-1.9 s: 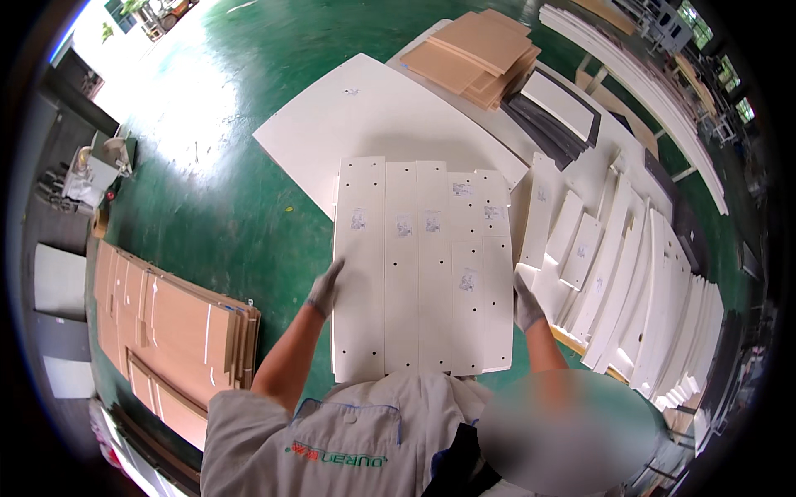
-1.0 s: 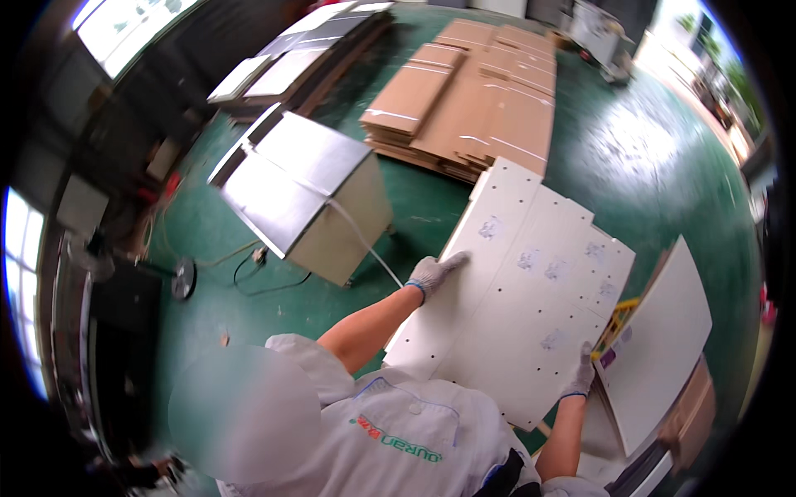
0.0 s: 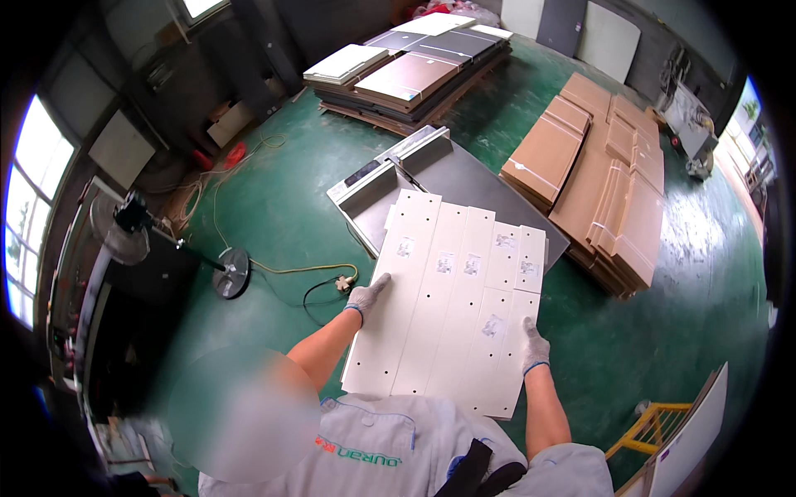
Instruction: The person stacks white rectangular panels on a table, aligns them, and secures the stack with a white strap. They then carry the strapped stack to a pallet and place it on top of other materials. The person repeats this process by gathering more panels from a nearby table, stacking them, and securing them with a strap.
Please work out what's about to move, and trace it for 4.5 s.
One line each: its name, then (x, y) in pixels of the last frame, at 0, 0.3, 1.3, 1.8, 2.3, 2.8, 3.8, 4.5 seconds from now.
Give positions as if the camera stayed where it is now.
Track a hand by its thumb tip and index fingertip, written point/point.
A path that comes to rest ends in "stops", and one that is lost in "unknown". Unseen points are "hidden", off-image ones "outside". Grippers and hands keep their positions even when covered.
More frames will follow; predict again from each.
stack of white drilled panels: (448, 304) (431, 289) (419, 270) (406, 272) (406, 247) stops
white plastic strap: (405, 174) (405, 174) (405, 174) (405, 174) (532, 279) (445, 179) (472, 218) (450, 219)
left hand: (380, 275)/(375, 285) (352, 256)/(370, 246) (339, 231)/(333, 249) (329, 231)/(324, 247) (366, 210)/(372, 199) (375, 121)/(379, 115) (393, 179)/(390, 160) (391, 213)/(395, 184)
right hand: (528, 316)/(523, 329) (496, 311)/(492, 324) (432, 329)/(426, 333) (482, 315)/(489, 331) (543, 257)/(544, 255) (506, 214)/(512, 201) (565, 282)/(571, 283) (483, 247)/(511, 252)

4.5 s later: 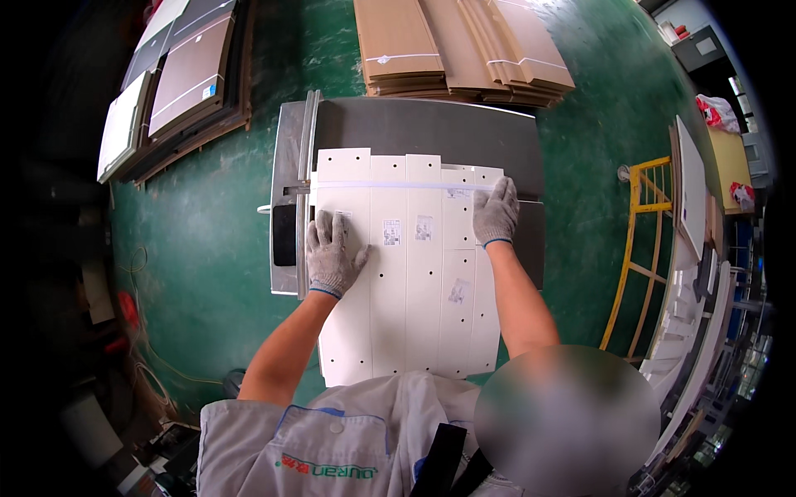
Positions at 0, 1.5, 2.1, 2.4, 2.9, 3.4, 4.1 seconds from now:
stack of white drilled panels: (408, 261) (410, 252) (401, 206) (405, 202) (392, 206) (394, 198) (391, 183)
white plastic strap: (408, 185) (413, 162) (402, 120) (400, 116) (391, 112) stops
white plastic strap: hidden hidden (550, 179) (550, 179) (509, 173) (528, 166) (357, 155)
left hand: (365, 247)/(336, 214) (334, 343)/(354, 332) (338, 300)/(351, 295) (339, 302)/(356, 297) (317, 325)/(328, 339) (330, 308)/(332, 298) (278, 176)/(274, 174)
right hand: (477, 192)/(507, 177) (487, 344)/(482, 342) (487, 295)/(483, 294) (492, 290)/(487, 289) (530, 168)/(539, 185) (564, 155)/(560, 154) (453, 137)/(447, 128)

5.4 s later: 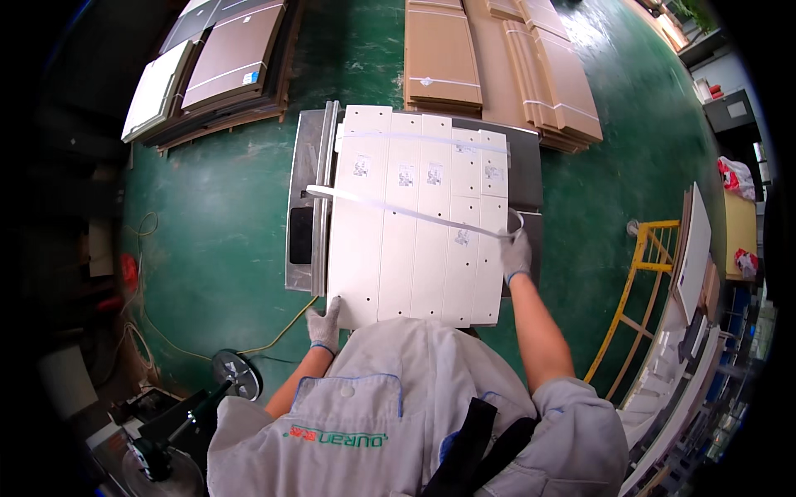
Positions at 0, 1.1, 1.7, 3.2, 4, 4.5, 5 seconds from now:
stack of white drilled panels: (419, 214) (419, 215) (416, 212) (413, 132) (418, 119) stops
white plastic strap: (425, 138) (424, 133) (420, 132) (421, 64) (412, 58) stops
white plastic strap: (417, 214) (423, 186) (419, 185) (416, 101) (411, 94) stops
white plastic strap: hidden hidden hidden (545, 154) (324, 182) (339, 143) (340, 151)
left hand: (337, 298)/(319, 302) (330, 291)/(337, 296) (329, 297)/(343, 287) (355, 209)/(360, 225) (193, 193)/(194, 191) (288, 181)/(292, 181) (281, 318)/(274, 324)
right hand: (501, 229)/(515, 228) (487, 294)/(503, 283) (483, 302)/(482, 299) (522, 148)/(518, 146) (395, 183)/(401, 165) (397, 183)/(400, 165) (383, 188)/(401, 157)

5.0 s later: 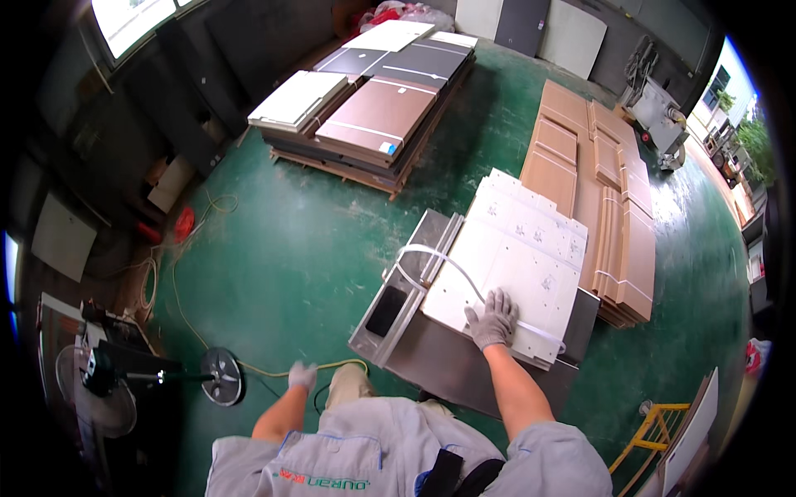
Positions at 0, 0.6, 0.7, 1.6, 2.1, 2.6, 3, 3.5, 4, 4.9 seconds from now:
stack of white drilled panels: (512, 263) (512, 263) (512, 263) (512, 263) (512, 263) (512, 263) (515, 268) (515, 267) (536, 147) (518, 58)
white plastic strap: (532, 209) (532, 209) (532, 209) (532, 209) (532, 209) (532, 209) (530, 227) (531, 222) (509, 114) (487, 53)
white plastic strap: (522, 241) (522, 241) (522, 241) (522, 241) (522, 241) (522, 241) (521, 259) (521, 253) (528, 135) (511, 56)
white plastic strap: (454, 265) (508, 326) (508, 326) (508, 326) (508, 326) (508, 326) (502, 324) (513, 322) (575, 168) (549, 55)
left hand: (315, 365)/(302, 365) (255, 322)/(254, 321) (237, 262)/(246, 261) (253, 31)/(259, 40) (332, 19)/(338, 15) (439, 49)/(442, 49) (533, 214)/(527, 214) (538, 217)/(529, 233) (501, 111)/(503, 121) (478, 42)/(482, 52)
right hand: (470, 309)/(493, 291) (468, 293)/(499, 295) (467, 289)/(498, 293) (464, 278)/(492, 302) (453, 261)/(475, 295) (473, 278)/(479, 314) (479, 345)/(458, 366) (510, 329)/(493, 343) (580, 189)/(568, 200) (560, 79)/(562, 87)

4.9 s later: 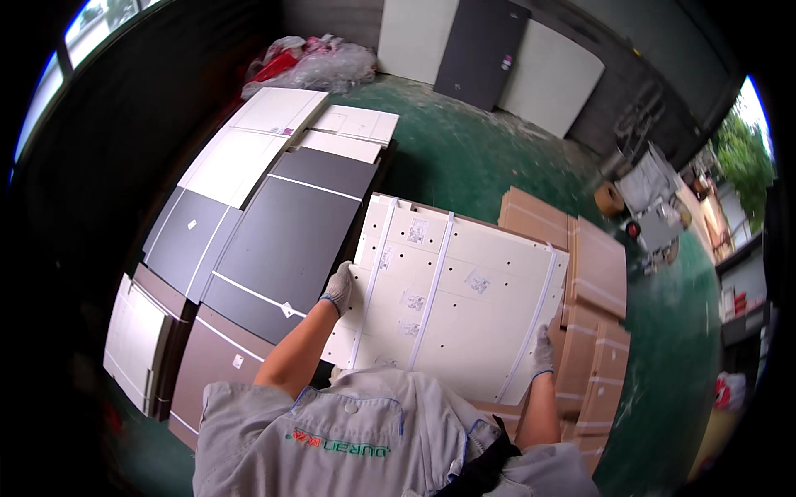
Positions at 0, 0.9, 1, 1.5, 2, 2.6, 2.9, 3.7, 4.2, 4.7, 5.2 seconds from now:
stack of white drilled panels: (450, 298) (393, 112) (386, 109) (351, 128) (340, 141) (337, 141) (338, 143) (327, 145) stops
white plastic strap: (374, 280) (357, 127) (352, 126) (335, 143) (323, 156) (320, 152) (320, 153) (323, 151) hidden hidden hidden
white plastic strap: (432, 292) (385, 109) (377, 107) (346, 127) (335, 142) (332, 138) (333, 139) (333, 138) hidden hidden hidden
white plastic strap: (532, 323) (433, 75) (419, 71) (361, 90) (346, 106) (347, 106) (348, 107) (350, 111) hidden hidden hidden
left hand: (349, 259)/(361, 271) (333, 129)/(343, 141) (330, 131)/(340, 144) (318, 160)/(327, 164) (367, 155)/(371, 165) (364, 150)/(361, 160) (363, 157)/(356, 159) (429, 138)/(439, 141) (475, 159)/(477, 161) (438, 200)/(437, 202) (434, 224)/(436, 221)
right hand: (536, 328)/(535, 326) (444, 86)/(447, 98) (428, 80)/(430, 92) (362, 96)/(371, 104) (368, 104)/(369, 120) (369, 109)/(368, 122) (368, 110)/(367, 122) (370, 94)/(373, 96) (399, 109)/(399, 109) (367, 152)/(365, 149) (307, 191)/(310, 191)

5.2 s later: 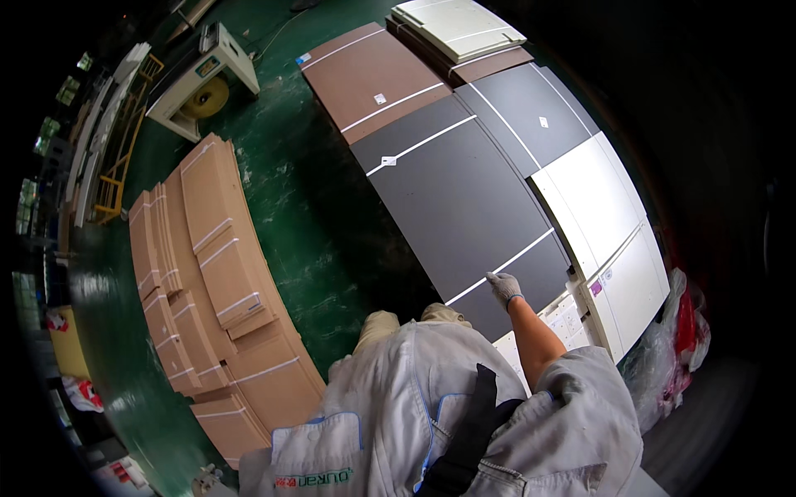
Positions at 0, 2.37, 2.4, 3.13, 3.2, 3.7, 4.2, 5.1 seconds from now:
left hand: (349, 356)/(351, 361) (222, 73)/(223, 78) (224, 67)/(224, 72) (247, 2)/(246, 6) outside/(245, 3) (239, 24)/(239, 31) (210, 34)/(212, 39) (180, 79)/(182, 80)
right hand: (486, 273)/(488, 279) (342, 81)/(351, 88) (340, 78)/(348, 86) (317, 7)/(318, 8) (313, 5)/(315, 7) outside (238, 10)/(236, 11) (160, 64)/(160, 65)

